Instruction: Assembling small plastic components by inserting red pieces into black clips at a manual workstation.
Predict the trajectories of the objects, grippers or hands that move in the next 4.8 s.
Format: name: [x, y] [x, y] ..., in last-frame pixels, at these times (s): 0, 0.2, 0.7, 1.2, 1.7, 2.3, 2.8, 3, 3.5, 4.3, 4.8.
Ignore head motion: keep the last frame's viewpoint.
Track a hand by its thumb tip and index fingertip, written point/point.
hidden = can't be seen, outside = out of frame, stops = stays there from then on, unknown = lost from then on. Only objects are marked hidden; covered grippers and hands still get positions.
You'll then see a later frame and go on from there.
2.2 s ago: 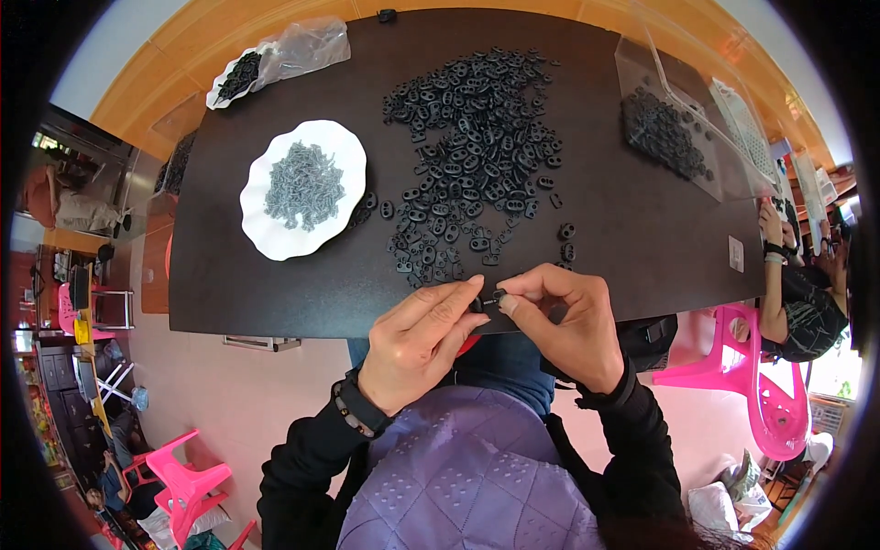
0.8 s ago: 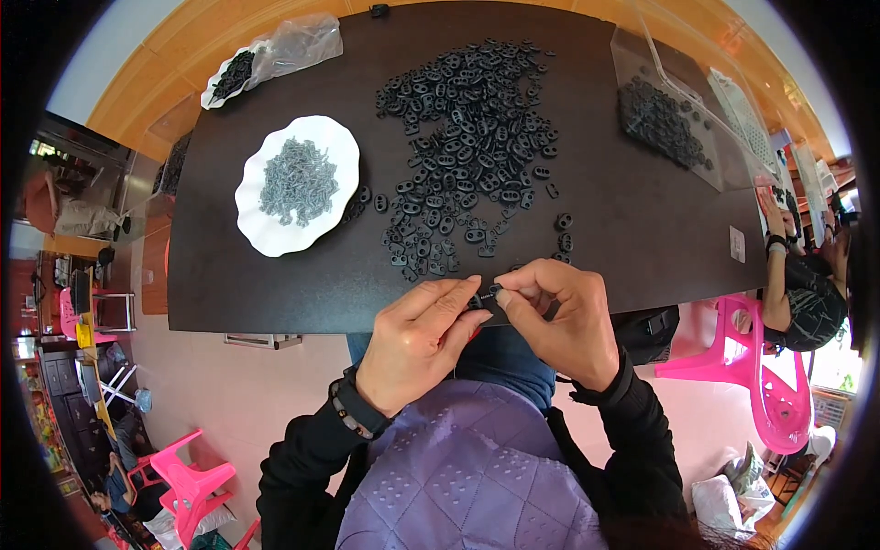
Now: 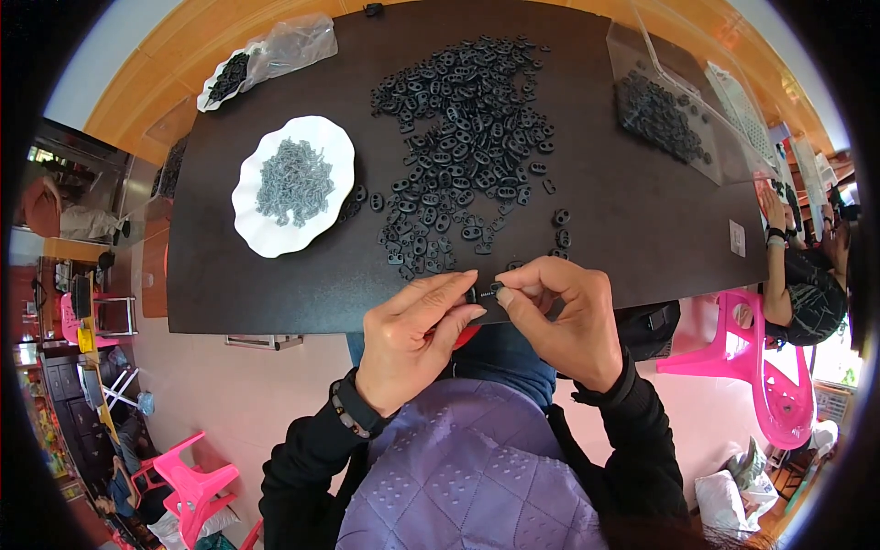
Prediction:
black oval clip shell: [472, 296] [473, 296] [478, 299] [477, 305] [482, 312] [485, 317] [488, 323] [499, 328] [502, 327] [487, 321] [492, 328]
left hand: [469, 313]/[474, 271] [470, 313]/[474, 274] [473, 314]/[479, 278] [473, 320]/[477, 279] [476, 327]/[484, 286] [482, 333]/[488, 294] [479, 335]/[489, 300] [485, 341]/[498, 305] [490, 341]/[501, 303] [479, 338]/[487, 299] [480, 337]/[496, 305]
right hand: [509, 296]/[507, 284] [508, 295]/[506, 283] [502, 298]/[500, 287] [499, 304]/[493, 297] [499, 307]/[495, 299] [500, 312]/[496, 307] [499, 318]/[488, 307] [510, 324]/[473, 316] [517, 319]/[475, 315] [500, 317]/[504, 321] [505, 319]/[507, 323]

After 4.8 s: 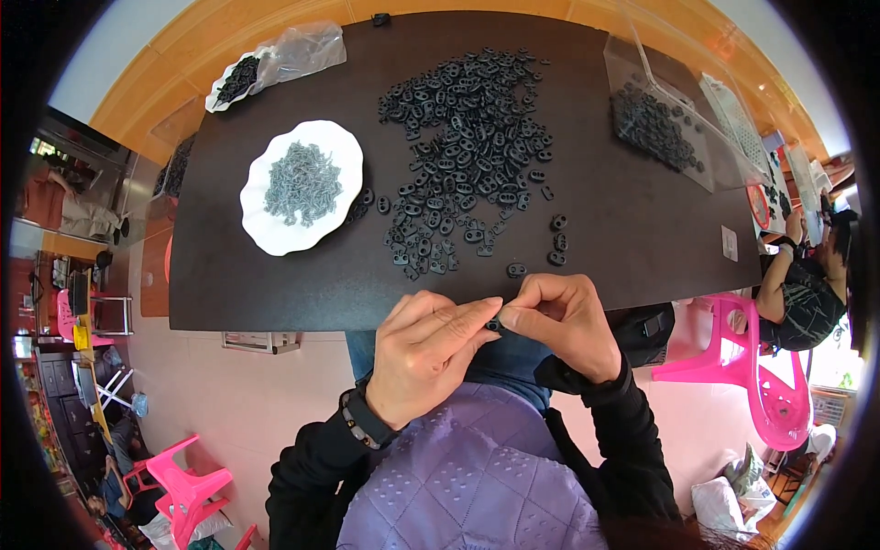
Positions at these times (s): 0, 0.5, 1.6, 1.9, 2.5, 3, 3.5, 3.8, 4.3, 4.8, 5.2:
black oval clip shell: [494, 324] [492, 319] [498, 313] [499, 314] [502, 311] [699, 79] [677, 99] hidden hidden hidden hidden
pile of black plastic clips: [469, 142] [469, 142] [469, 142] [469, 142] [469, 142] [469, 142] [469, 142] [469, 142] [470, 139] [469, 172] [467, 168]
left hand: [482, 334]/[498, 301] [482, 330]/[494, 296] [495, 327]/[500, 290] [496, 326]/[502, 292] [497, 329]/[503, 288] [439, 303]/[438, 294] stops
right hand: [506, 316]/[508, 321] [504, 313]/[496, 306] [507, 306]/[487, 321] [505, 300]/[481, 318] [511, 318]/[503, 315] [703, 79]/[708, 80] [688, 107]/[699, 109] [591, 24]/[594, 27] [428, 90]/[413, 75] [459, 147]/[434, 138] [478, 131]/[445, 116]

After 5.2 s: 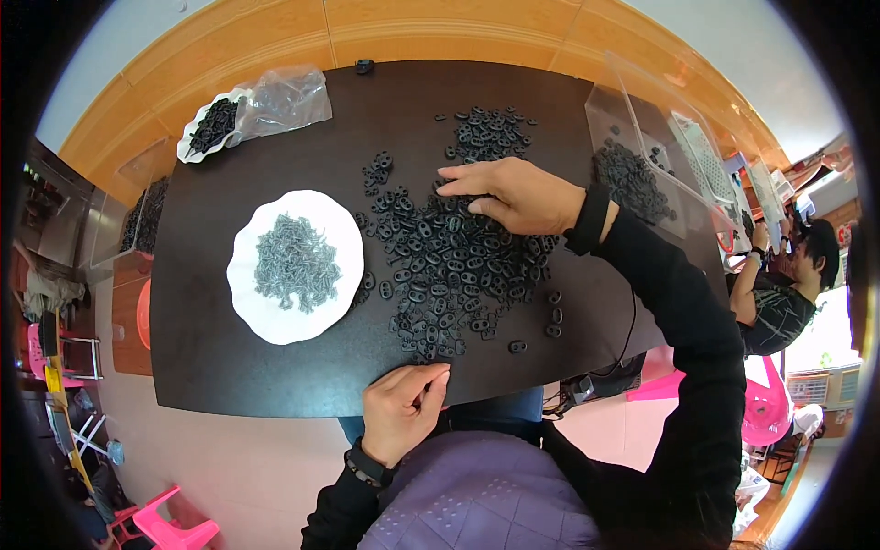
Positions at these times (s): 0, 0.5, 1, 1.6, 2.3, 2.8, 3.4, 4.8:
black clip insert: hidden hidden hidden hidden hidden [497, 281] [604, 319] [579, 321]
right hand: [477, 209]/[444, 192] [545, 198]/[536, 191] [494, 309]/[485, 303] [471, 317]/[469, 309] [470, 314]/[464, 309] [505, 287]/[504, 276] [608, 326]/[606, 314] [582, 327]/[579, 317]

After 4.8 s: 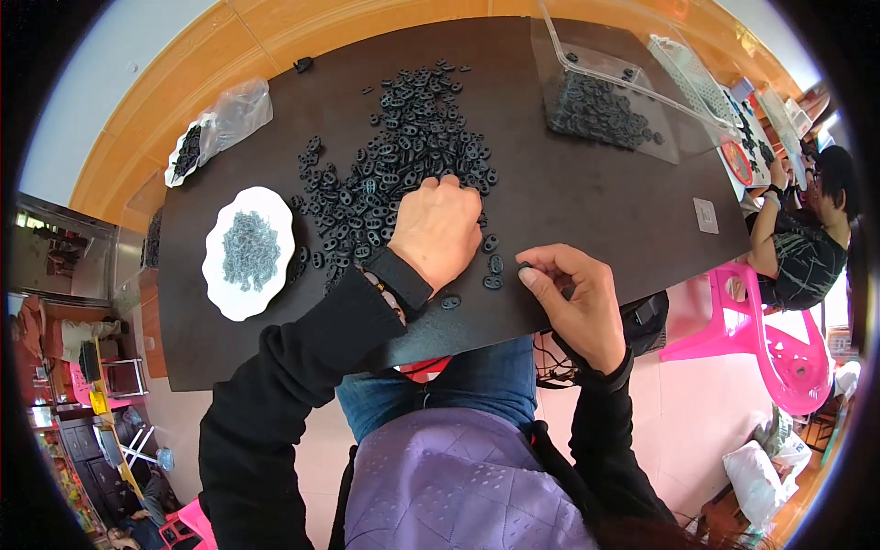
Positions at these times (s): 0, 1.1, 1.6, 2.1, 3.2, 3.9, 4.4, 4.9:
black clip insert: [524, 267] [475, 310] [456, 325] [461, 328] [461, 325] [459, 322] [444, 332] [429, 335]
left hand: [470, 223]/[457, 214] [319, 333]/[314, 328] [306, 321]/[298, 311] [243, 263]/[232, 257] [407, 322]/[404, 314] [389, 324]/[388, 313] [399, 332]/[395, 313] [402, 332]/[400, 307]
right hand: [527, 274]/[525, 262] [478, 320]/[474, 300] [459, 333]/[457, 315] [467, 335]/[463, 319] [467, 334]/[463, 316] [469, 330]/[459, 310] [451, 342]/[443, 321] [439, 338]/[427, 322]

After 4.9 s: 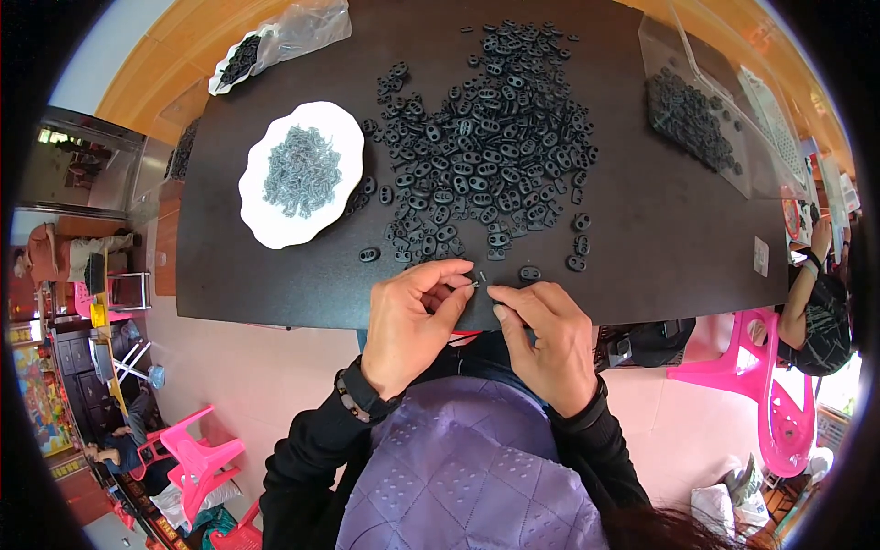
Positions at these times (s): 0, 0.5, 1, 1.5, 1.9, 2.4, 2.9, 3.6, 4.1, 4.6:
black clip insert: [498, 302] hidden hidden hidden [513, 309] [511, 318] [508, 320] [508, 323] [503, 321] [499, 320]
small metal spring: [476, 285] [485, 287] [477, 287] [468, 287] [492, 312] [503, 321] [502, 325] [503, 327] [494, 325] [490, 324]
left hand: [465, 293]/[468, 265] [478, 297]/[481, 272] [481, 282]/[484, 261] [462, 295]/[463, 276] [483, 319]/[483, 299] [488, 330]/[489, 306] [487, 332]/[490, 308] [489, 332]/[486, 295] [477, 316]/[484, 320] [482, 317]/[488, 322]
right hand: [507, 308]/[500, 289] [501, 296]/[501, 290] [498, 303]/[504, 300] [518, 292]/[516, 280] [527, 312]/[525, 278] [522, 325]/[528, 283] [519, 328]/[516, 298] [521, 327]/[513, 311] [519, 325]/[509, 308] [514, 324]/[506, 306]

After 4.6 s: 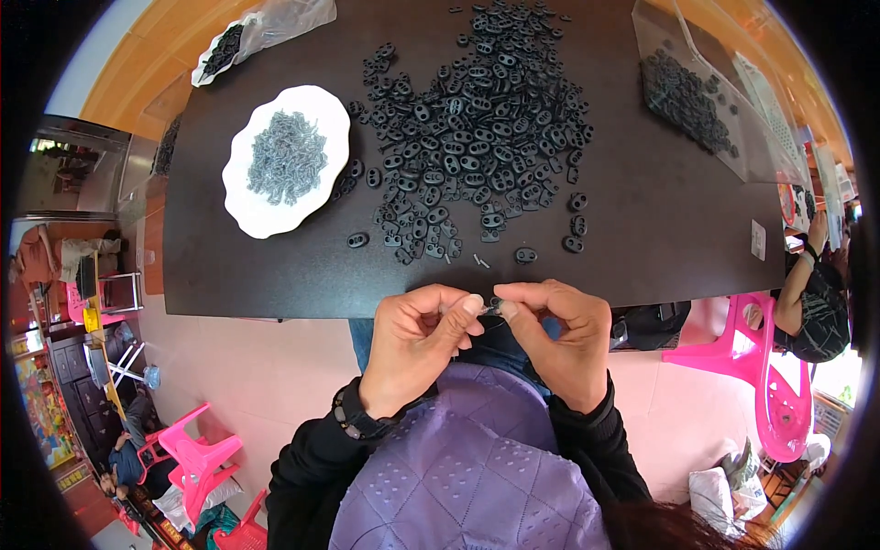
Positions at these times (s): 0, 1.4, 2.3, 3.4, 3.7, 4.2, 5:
black clip insert: [495, 305] [523, 284] [504, 283] [498, 300] [499, 301] stops
small metal spring: [485, 309] [513, 288] [492, 287] [492, 303] [492, 305] [488, 308] [495, 314]
black oval clip shell: hidden [411, 201] [466, 288] [479, 305] [477, 306] [474, 307] [481, 314]
left hand: [477, 302]/[483, 308] [404, 212]/[402, 195] [472, 311]/[468, 263] [484, 329]/[478, 288] [484, 330]/[477, 288] [481, 330]/[474, 289] [484, 334]/[480, 296]
right hand: [510, 309]/[501, 290] [533, 288]/[528, 269] [520, 288]/[512, 269] [513, 302]/[505, 284] [514, 305]/[506, 286] [507, 312]/[502, 290] [512, 315]/[507, 296]

